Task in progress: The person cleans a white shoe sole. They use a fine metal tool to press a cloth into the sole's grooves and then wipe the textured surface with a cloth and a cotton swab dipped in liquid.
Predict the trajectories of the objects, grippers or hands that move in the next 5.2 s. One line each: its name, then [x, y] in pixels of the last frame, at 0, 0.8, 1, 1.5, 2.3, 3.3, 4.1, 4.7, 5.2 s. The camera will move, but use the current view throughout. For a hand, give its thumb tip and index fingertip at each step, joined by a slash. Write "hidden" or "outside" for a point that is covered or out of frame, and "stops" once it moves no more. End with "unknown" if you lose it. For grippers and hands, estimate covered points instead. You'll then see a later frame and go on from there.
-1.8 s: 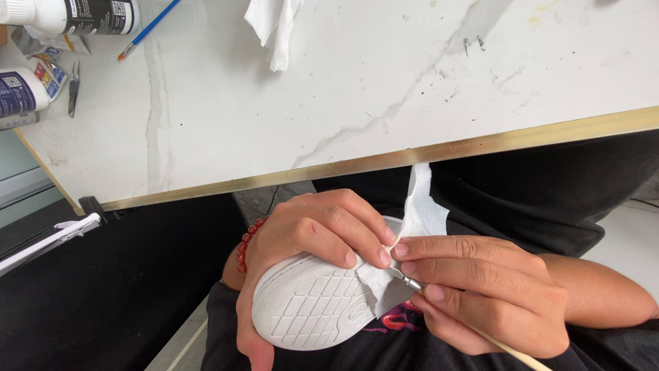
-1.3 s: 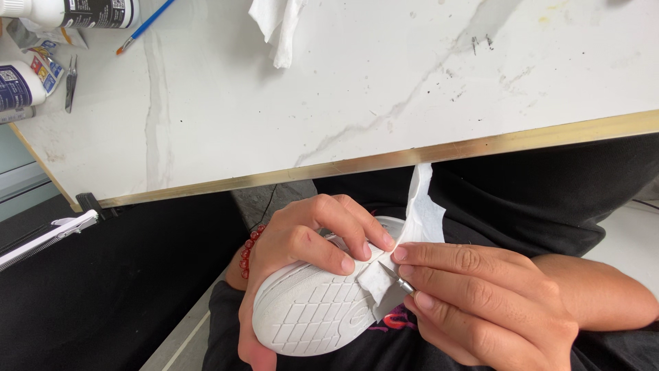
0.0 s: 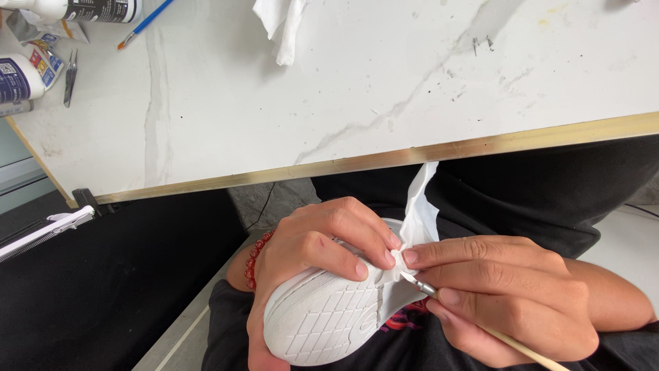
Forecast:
white sneaker: [348, 297] [348, 296] [349, 296] [357, 295] [360, 295] [362, 293] [364, 290] [364, 278] [366, 285]
thin white cloth: [410, 242] [413, 239] [412, 238] [414, 234] [411, 232] [416, 232] [419, 231] [411, 236] [414, 236]
fine metal tool with wooden handle: [482, 328] [427, 288] [420, 286] [525, 317] [515, 320] [535, 303] [521, 304] [505, 293] [506, 324]
left hand: outside/[359, 277] outside/[360, 270] outside/[361, 268] outside/[366, 263] outside/[368, 257] outside/[371, 271] outside/[368, 241] [290, 339]/[360, 225] [296, 353]/[365, 235]
right hand: [426, 288]/[450, 293] [406, 292]/[443, 293] [400, 289]/[433, 291] [422, 276]/[439, 259] [419, 268]/[434, 258] [435, 283]/[446, 264] [441, 253]/[458, 250] [411, 243]/[427, 239] [408, 254]/[430, 255]

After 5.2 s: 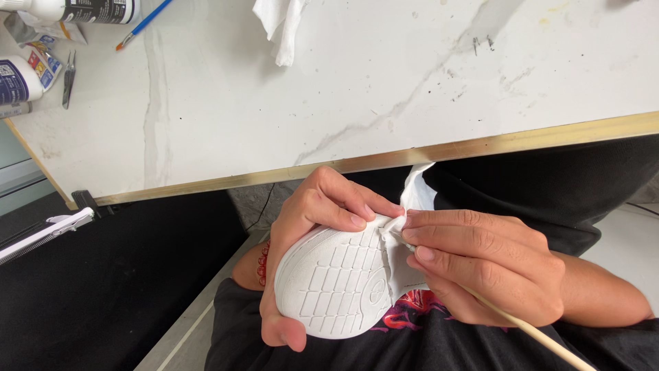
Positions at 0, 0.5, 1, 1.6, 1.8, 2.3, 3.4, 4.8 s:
white sneaker: [360, 274] [357, 257] [354, 240] [354, 244] [352, 247] [345, 245] [330, 260] [333, 286]
thin white cloth: [407, 227] [411, 229] [407, 223] [430, 161] [398, 155] [399, 158] [468, 122] [353, 173]
fine metal tool with wooden handle: [496, 309] [526, 277] [497, 242] [533, 219] [478, 216] [612, 213] [567, 246] [432, 122]
left hand: [292, 340]/[360, 227] [276, 295]/[353, 202] [246, 252]/[342, 189] [225, 222]/[349, 184] [227, 227]/[367, 180] [223, 226]/[352, 156] [204, 249]/[338, 164] [209, 234]/[331, 148]
right hand: [402, 245]/[422, 244] [431, 238]/[440, 225] [423, 218]/[436, 204] [462, 160]/[498, 144] [420, 133]/[442, 136] [522, 143]/[554, 118] [503, 165]/[563, 165] [454, 69]/[419, 34]

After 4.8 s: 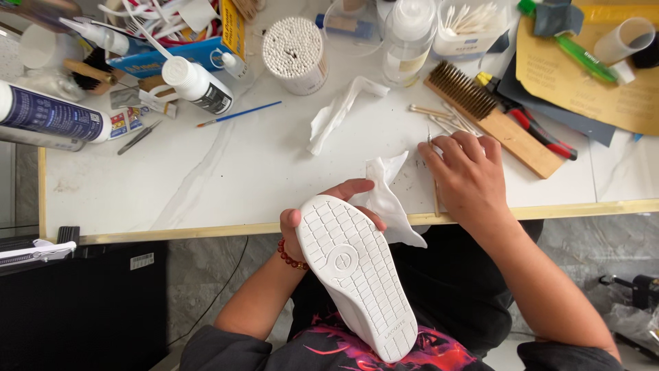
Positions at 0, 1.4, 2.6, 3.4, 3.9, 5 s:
white sneaker: [357, 273] [340, 292] [292, 262] [332, 194] [324, 178] [308, 255]
thin white cloth: [389, 196] [395, 200] [388, 183] [420, 139] [408, 136] [455, 126]
fine metal tool with wooden handle: [435, 175] [448, 177] stops
left hand: [288, 213]/[373, 186] [251, 247]/[320, 224] [200, 246]/[250, 192] [242, 130]/[328, 90] [226, 115]/[295, 72] [220, 227]/[272, 188]
right hand: [437, 166]/[425, 146] [406, 162]/[413, 164] [404, 147]/[414, 149] [446, 98]/[451, 102] [435, 101]/[443, 102] [489, 92]/[500, 103]

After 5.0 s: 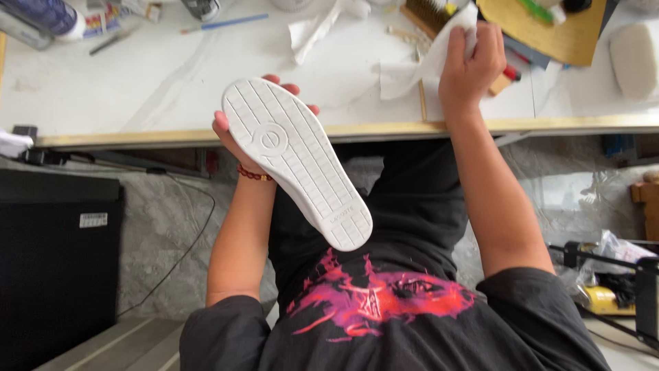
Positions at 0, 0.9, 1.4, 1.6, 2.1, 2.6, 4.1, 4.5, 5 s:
white sneaker: [297, 160] [300, 146] [315, 105] [329, 94] [326, 81] [314, 91] [314, 93] [314, 95] [335, 88]
thin white cloth: [427, 62] [404, 79] [385, 72] [369, 63] [411, 72] [375, 94] [386, 69] stops
wooden cotton swab: hidden hidden hidden hidden hidden hidden [433, 22] [432, 27] outside
left hand: [210, 115]/[269, 83] [235, 106]/[304, 74] [264, 60]/[333, 60] [283, 52]/[345, 58] [279, 47]/[339, 54] [250, 50]/[324, 62] [255, 49]/[322, 70] [253, 50]/[318, 68] [287, 39]/[343, 55]
right hand: [456, 28]/[464, 39] [432, 47]/[443, 52] [405, 32]/[409, 23] [372, 59]/[365, 44] [433, 53]/[425, 41] [379, 77]/[374, 64] [436, 23]/[436, 17] [441, 26]/[437, 22] outside

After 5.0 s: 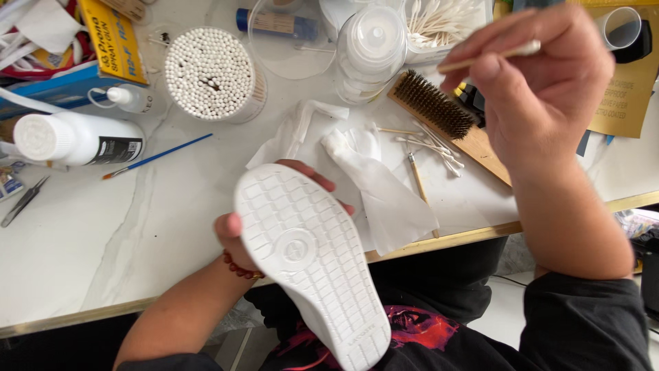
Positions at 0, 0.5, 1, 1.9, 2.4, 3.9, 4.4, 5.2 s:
white sneaker: [313, 262] [329, 238] [325, 225] [323, 227] [314, 241] stops
wooden cotton swab: [486, 58] [398, 16] [414, 4] [418, 20] [441, 41] [365, 208] [358, 209] [367, 215]
left hand: [225, 221]/[313, 178] [255, 184]/[344, 163] [246, 166]/[340, 154] [248, 171]/[338, 158] [238, 208]/[335, 171] [244, 220]/[334, 193] [249, 216]/[335, 192] [250, 217]/[337, 192]
right hand: [483, 56]/[497, 52] [418, 16]/[418, 14] [430, 5]/outside [433, 14]/[441, 19] [459, 50]/[467, 57] [356, 212]/[354, 203] [349, 214]/[352, 205] [358, 211]/[364, 208]

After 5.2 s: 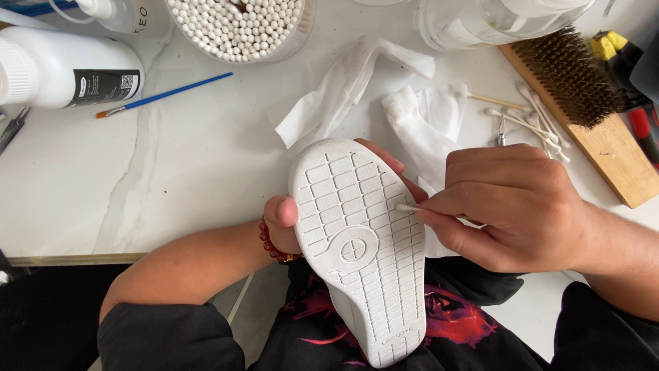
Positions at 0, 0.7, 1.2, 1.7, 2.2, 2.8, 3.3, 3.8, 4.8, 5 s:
wooden cotton swab: [440, 215] [439, 207] [436, 206] [424, 214] [434, 207] [435, 208] [435, 210] [433, 212] [425, 212] [435, 199]
right hand: [427, 207]/[437, 205] [428, 201]/[435, 193] [422, 199]/[436, 196] [414, 213]/[424, 208] [420, 205]/[433, 199] [422, 207]/[434, 204] [422, 203]/[434, 203] [421, 208]/[431, 204] [411, 210]/[424, 204] [421, 194]/[431, 190]

